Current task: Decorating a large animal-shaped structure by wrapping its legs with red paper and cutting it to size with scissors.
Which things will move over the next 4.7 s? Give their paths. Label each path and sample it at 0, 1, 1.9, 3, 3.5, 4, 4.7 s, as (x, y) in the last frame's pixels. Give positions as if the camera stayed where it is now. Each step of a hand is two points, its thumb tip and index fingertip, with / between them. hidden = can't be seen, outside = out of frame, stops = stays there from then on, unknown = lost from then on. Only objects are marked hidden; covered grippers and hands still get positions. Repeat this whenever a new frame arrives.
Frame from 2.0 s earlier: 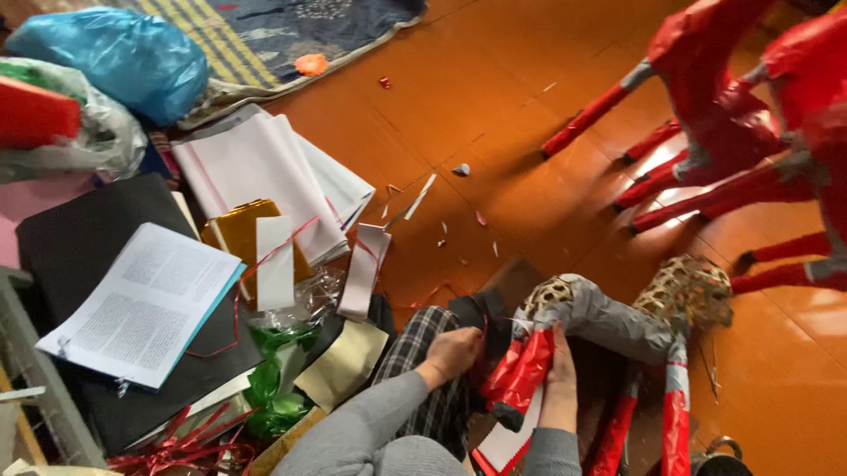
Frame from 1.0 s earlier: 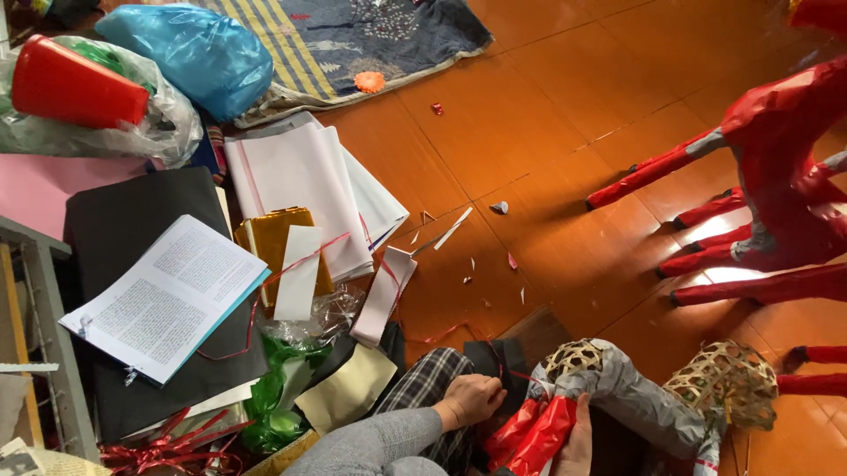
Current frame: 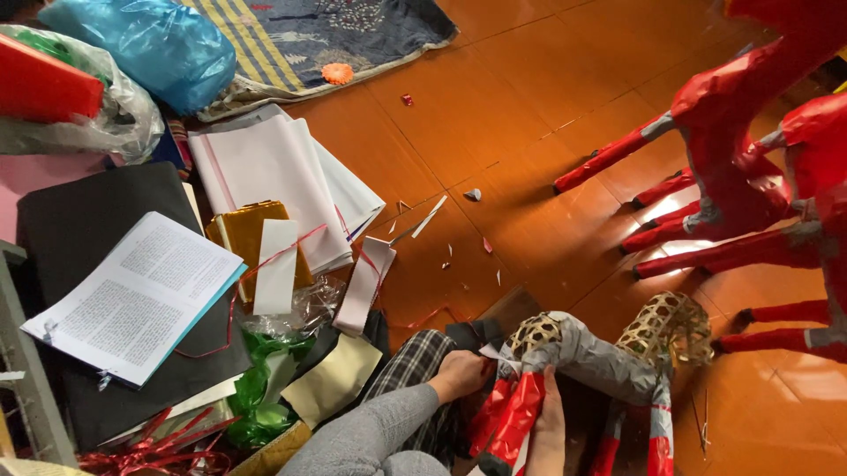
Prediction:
woven bamboo animal frame with red legs: (596, 370) (594, 372) (588, 372) (588, 371) (605, 371) (602, 294) (510, 264)
small gray paper piece: (495, 353) (501, 343) (537, 347) (533, 341) hidden hidden hidden
left hand: (489, 366)/(484, 373) (517, 350)/(508, 350) (535, 339)/(537, 319) (528, 339)/(527, 315) (532, 325)/(535, 296) (480, 385)/(496, 360) (432, 383)/(434, 330)
right hand: (549, 364)/(516, 371) (545, 362)/(520, 378) (541, 369)/(526, 365) (546, 372)/(528, 373) (520, 408)/(531, 398) outside/(555, 430) (474, 425)/(503, 386)

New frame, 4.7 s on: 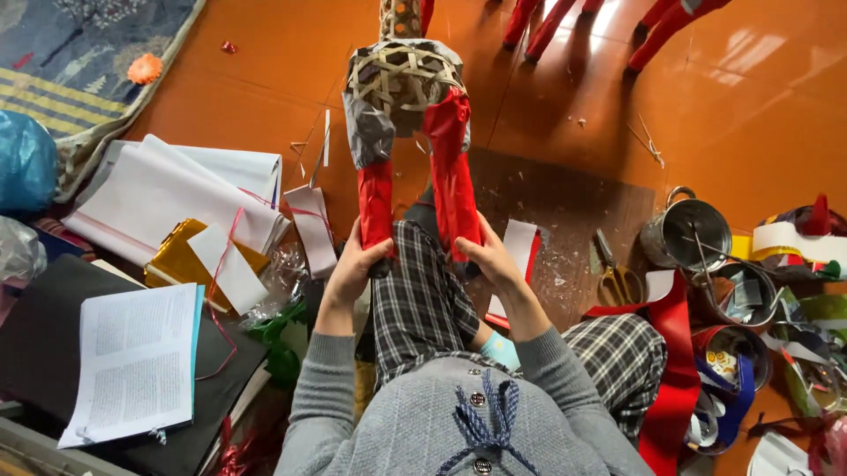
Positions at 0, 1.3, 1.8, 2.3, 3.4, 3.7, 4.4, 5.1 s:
red paper strip with white back: (678, 364) (678, 364) (681, 355) (651, 337) (541, 298) (534, 304) (490, 302) (511, 307)
left hand: (398, 241)/(376, 205) (466, 266)/(455, 274) (475, 266)/(478, 263) (562, 324)/(583, 303) (529, 317)/(527, 316) (530, 313)/(535, 315) (509, 278)/(498, 291) (519, 302)/(521, 278)
right hand: (449, 246)/(457, 206) (573, 315)/(573, 324) (640, 281)/(645, 283) (511, 353)/(526, 323) (542, 318)/(539, 308) (534, 300)/(539, 314) (585, 273)/(579, 285) (408, 346)/(404, 340)

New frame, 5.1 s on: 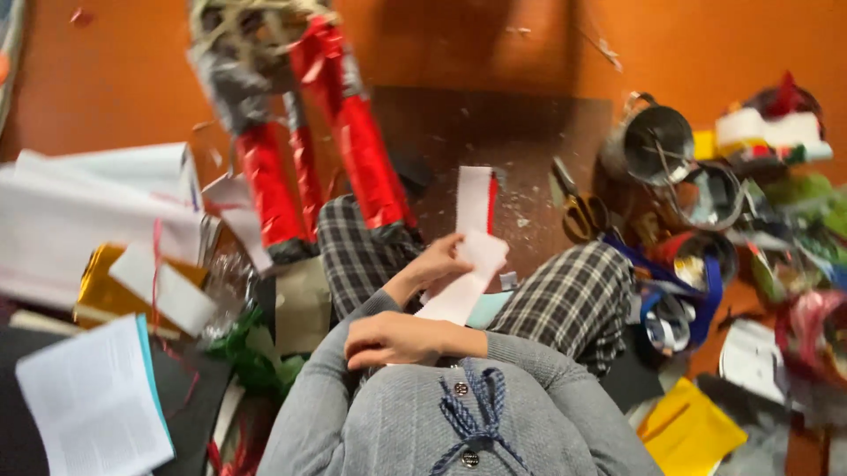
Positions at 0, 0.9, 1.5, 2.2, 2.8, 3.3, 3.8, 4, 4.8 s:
red paper strip with white back: (463, 278) (501, 177) (488, 170) (478, 189) (461, 201) (459, 201) (458, 197) stops
red paper strip with white back: hidden (491, 203) (481, 159) stops
thin glue stick: (664, 165) (664, 165) (683, 152) (631, 171) (670, 136) (483, 192) (462, 224) (486, 237) (474, 283)
left hand: (472, 268)/(471, 241) (471, 247)/(468, 225) (458, 224)/(449, 209) (452, 230)/(448, 227) (452, 245)/(448, 237) (461, 254)/(455, 243) (452, 260)/(455, 245) (450, 257)/(453, 248) (441, 230)/(436, 232)
right hand: (347, 367)/(341, 362) (527, 132)/(525, 124) (677, 186)/(685, 173) (616, 204)/(625, 193) (645, 187)/(645, 174) (502, 220)/(494, 214) (478, 271)/(475, 245) (505, 279)/(501, 263) (498, 325)/(493, 316)

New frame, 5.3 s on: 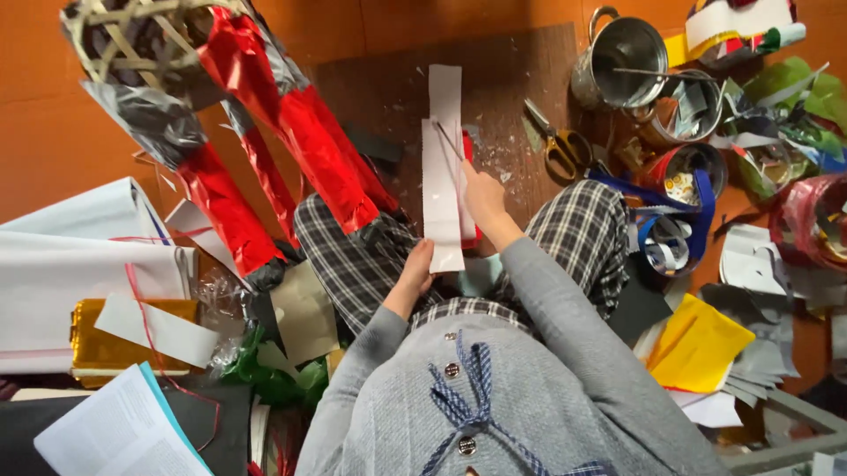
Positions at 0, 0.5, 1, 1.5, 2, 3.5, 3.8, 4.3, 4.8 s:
red paper strip with white back: (441, 196) (443, 201) (440, 206) (446, 196) (501, 118) (314, 151) (289, 150) (253, 107) (237, 105)
thin glue stick: (450, 143) (461, 160) (479, 159) (612, 86) (641, 122) stops
left hand: (435, 236)/(440, 233) (433, 238)/(435, 238) (432, 242)/(434, 241) (445, 226)/(443, 214) (509, 157)/(494, 125) (345, 237)/(342, 223) (249, 209)/(318, 200) (157, 189)/(177, 193) (166, 172)/(180, 177)
right hand: (475, 184)/(463, 163) (486, 203)/(476, 179) (493, 208)/(484, 181) (589, 111)/(590, 111) (512, 164)/(512, 162) (267, 171)/(279, 162) (282, 154)/(279, 145) (252, 93)/(253, 100) (227, 87)/(243, 95)

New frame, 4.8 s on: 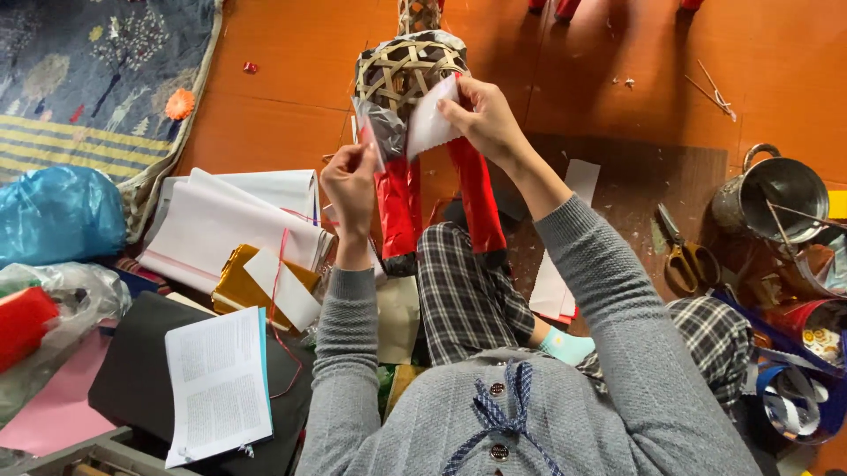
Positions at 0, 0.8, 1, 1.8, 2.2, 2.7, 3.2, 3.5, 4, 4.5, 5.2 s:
red paper strip with white back: (426, 122) (421, 122) (403, 112) (373, 113) (383, 116) (388, 120) (388, 123) (382, 114) stops
red paper strip with white back: (569, 218) (569, 218) (569, 218) (569, 218) (569, 218) (569, 218) (569, 218) (569, 218) (587, 211) (606, 212) (586, 222)
thin glue stick: (783, 235) (783, 235) (783, 235) (783, 235) (783, 235) (783, 235) (783, 235) (783, 235) (783, 235) (783, 217) (755, 213)
left hand: (371, 148)/(376, 154) (405, 123)/(403, 126) (396, 147)/(410, 133) (352, 111)/(359, 111) (360, 108)/(356, 106) (372, 105)/(375, 97) (334, 123)/(349, 109) (382, 224)/(377, 209) (544, 291)/(532, 268) (544, 288)/(534, 259) (536, 282)/(525, 271)
right hand: (441, 102)/(448, 109) (435, 101)/(451, 109) (408, 95)/(421, 105) (407, 119)/(393, 79) (408, 126)/(392, 88) (404, 127)/(392, 90) (416, 135)/(399, 90) (533, 164)/(534, 134) (549, 286)/(561, 251) (759, 233)/(785, 224) (755, 244)/(745, 235)

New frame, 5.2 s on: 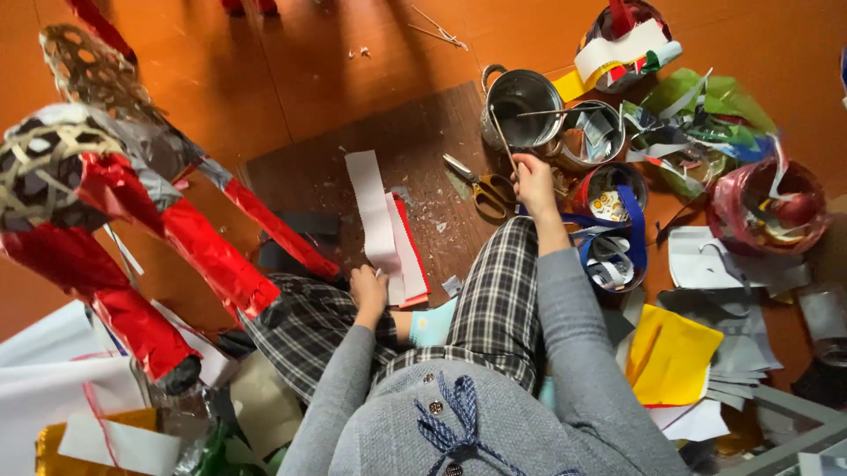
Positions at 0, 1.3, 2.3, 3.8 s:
red paper strip with white back: (375, 218) (351, 229) (319, 224) outside
thin glue stick: (503, 138) (372, 222) (493, 160) (425, 242)
left hand: (386, 278)/(371, 274) (397, 279)/(398, 273) (353, 229)/(361, 218) (110, 252)/(195, 246)
right hand: (518, 162)/(509, 157) (407, 253)/(392, 232) (520, 204)/(512, 191) (173, 213)/(168, 217)

